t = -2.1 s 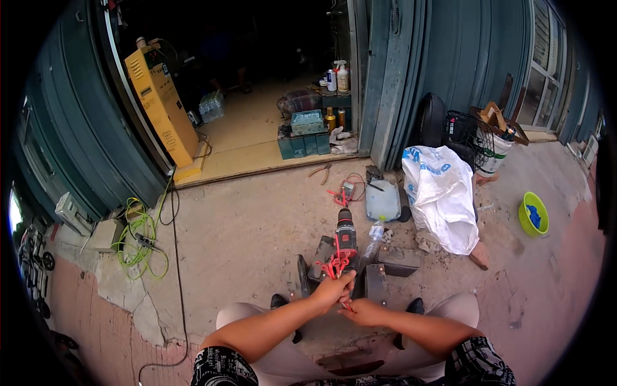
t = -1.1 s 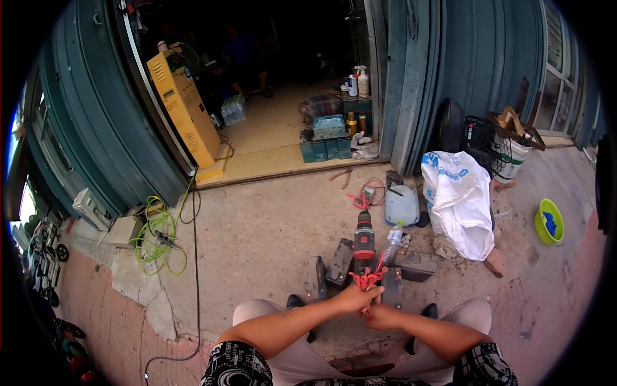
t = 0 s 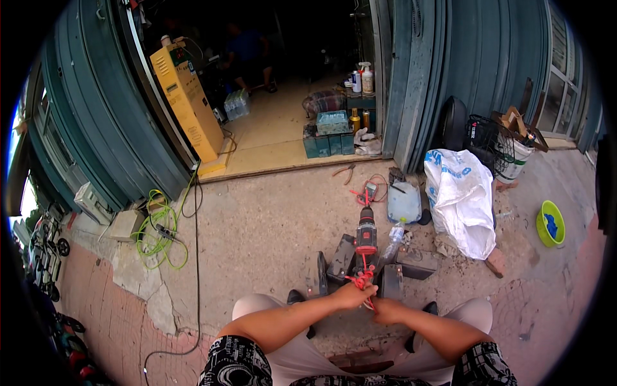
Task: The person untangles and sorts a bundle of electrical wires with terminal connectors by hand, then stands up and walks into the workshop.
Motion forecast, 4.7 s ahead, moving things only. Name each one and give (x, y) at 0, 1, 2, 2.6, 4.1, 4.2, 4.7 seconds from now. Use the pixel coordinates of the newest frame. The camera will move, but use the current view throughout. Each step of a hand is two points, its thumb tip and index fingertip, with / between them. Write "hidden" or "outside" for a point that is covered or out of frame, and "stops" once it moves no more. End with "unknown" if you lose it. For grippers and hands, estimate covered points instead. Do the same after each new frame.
left hand: (376, 287)/(371, 295) (371, 284)/(370, 290) (370, 279)/(369, 284) (364, 266)/(366, 274) (373, 271)/(365, 286) (375, 273)/(366, 287) (378, 279)/(367, 292)
right hand: (373, 320)/(369, 303) (373, 310)/(376, 302) (368, 306)/(369, 305) (366, 305)/(370, 301) (354, 319)/(363, 315) (354, 320)/(363, 315) (357, 326)/(361, 320)

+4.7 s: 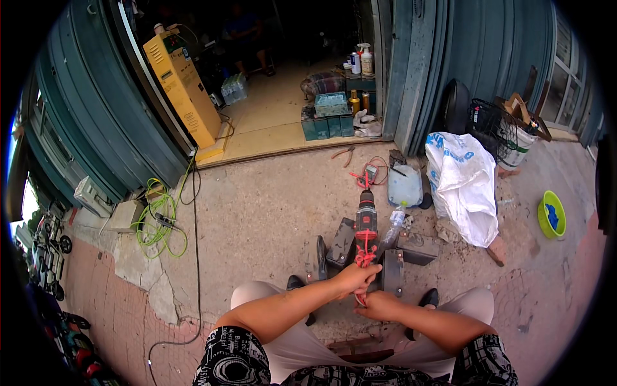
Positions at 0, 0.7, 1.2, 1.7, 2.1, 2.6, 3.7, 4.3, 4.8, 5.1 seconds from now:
bundle of red and white wires with terminals: (363, 273) (368, 276) (369, 277) (369, 276) (368, 277) (369, 278) (365, 272) (357, 269) (363, 252) (363, 251)
left hand: (380, 265)/(368, 279) (385, 272)/(371, 285) (386, 276)/(372, 287) (385, 272)/(370, 287) (386, 273)/(372, 288) (386, 275)/(372, 289) (373, 270)/(372, 275) (367, 275)/(369, 280) (370, 255)/(373, 257) (371, 253)/(373, 256)
right hand: (358, 313)/(362, 307) (355, 318)/(357, 309) (364, 319)/(366, 311) (368, 318)/(361, 309) (371, 318)/(363, 308) (370, 318)/(359, 305) (368, 310)/(363, 298) (382, 299)/(382, 291) (373, 292)/(377, 284) (372, 293)/(369, 292)

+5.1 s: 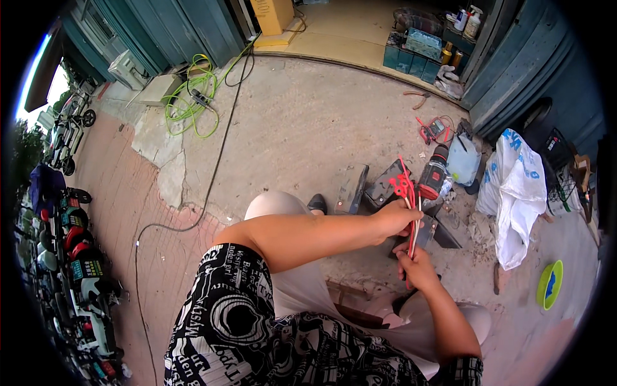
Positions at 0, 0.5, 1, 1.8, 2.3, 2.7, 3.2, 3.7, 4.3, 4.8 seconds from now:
bundle of red and white wires with terminals: (412, 207) (408, 214) (418, 228) (396, 229) (399, 228) (404, 224) (399, 228) (404, 230) (410, 226) (410, 226)
left hand: (421, 214)/(420, 218) (427, 218)/(415, 226) (434, 234)/(415, 243) (401, 243)/(392, 236) (406, 231)/(398, 234) (412, 217)/(414, 222) (413, 231)/(409, 237) (412, 235)/(404, 241) (418, 227)/(417, 234) (411, 227)/(408, 221)
right hand: (399, 254)/(396, 252) (391, 266)/(391, 261) (390, 276)/(392, 271) (392, 269)/(393, 270) (397, 265)/(401, 265) (392, 264)/(398, 264) (401, 254)/(405, 254) (431, 232)/(425, 229) (450, 226)/(441, 234) (431, 232)/(423, 240)

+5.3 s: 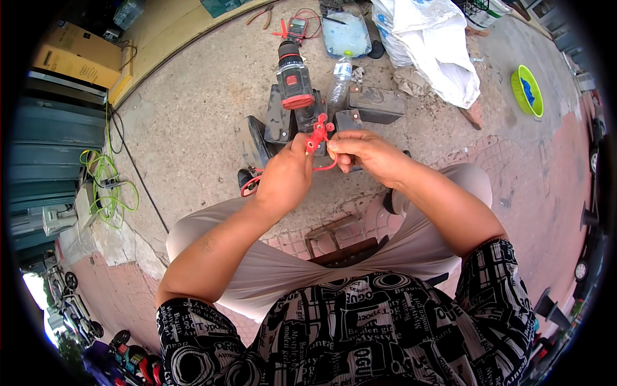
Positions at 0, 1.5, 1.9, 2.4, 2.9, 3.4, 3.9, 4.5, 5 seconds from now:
bundle of red and white wires with terminals: (308, 153) (316, 161) (319, 164) (316, 164) (314, 169) (297, 150) (290, 177) (293, 189) (275, 167)
left hand: (310, 154)/(304, 146) (322, 173)/(308, 156) (328, 181)/(315, 165) (333, 171)/(332, 158) (327, 185)/(316, 170) (298, 169)/(289, 160) (301, 176)/(302, 187) (301, 187)/(304, 191) (270, 148)/(277, 158)
right hand: (332, 141)/(336, 156) (338, 151)/(332, 128) (338, 151)/(326, 126) (341, 138)/(335, 129) (334, 151)/(336, 143) (330, 166)/(333, 129) (306, 233)/(306, 189) (320, 205)/(320, 198) (304, 203)/(310, 197)

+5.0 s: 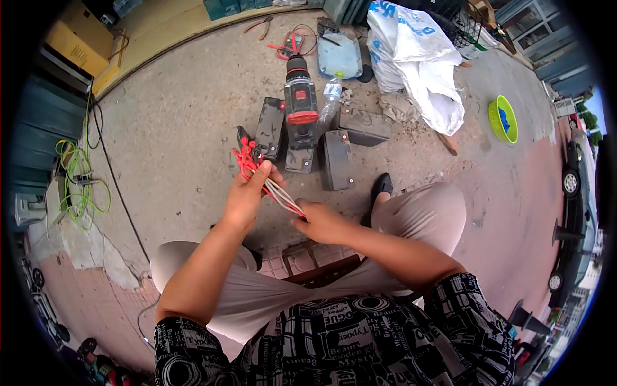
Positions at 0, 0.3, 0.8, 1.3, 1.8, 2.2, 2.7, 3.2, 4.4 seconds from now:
bundle of red and white wires with terminals: (268, 183) (263, 193) (281, 220) (231, 244) (87, 148) outside outside outside outside
left hand: (267, 163)/(273, 173) (259, 165)/(263, 175) (277, 188)/(278, 200) (209, 211)/(216, 234) (58, 228)/(81, 219) (151, 311)/(158, 321) (70, 118)/(74, 130) (71, 80)/(71, 92) unknown
right hand: (293, 220)/(298, 215) (294, 230)/(300, 234) (307, 257)/(312, 266) (292, 265)/(305, 268) (84, 162)/(107, 170) (238, 9)/(246, 20) (228, 3)/(238, 7) outside outside

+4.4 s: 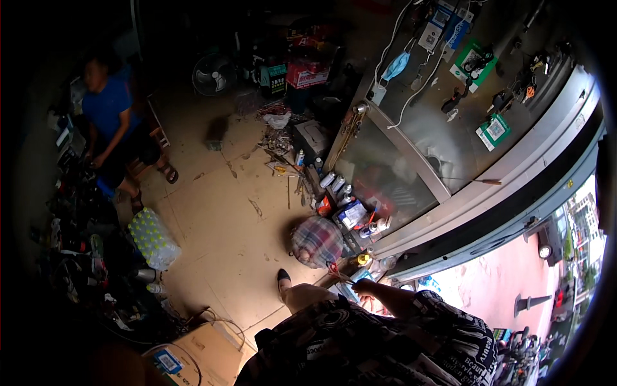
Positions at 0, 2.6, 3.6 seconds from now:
bundle of red and white wires with terminals: (341, 276) (268, 80) (248, 101)
right hand: (350, 288)/(353, 294) (273, 80)/(274, 83) (249, 139)/(252, 140)

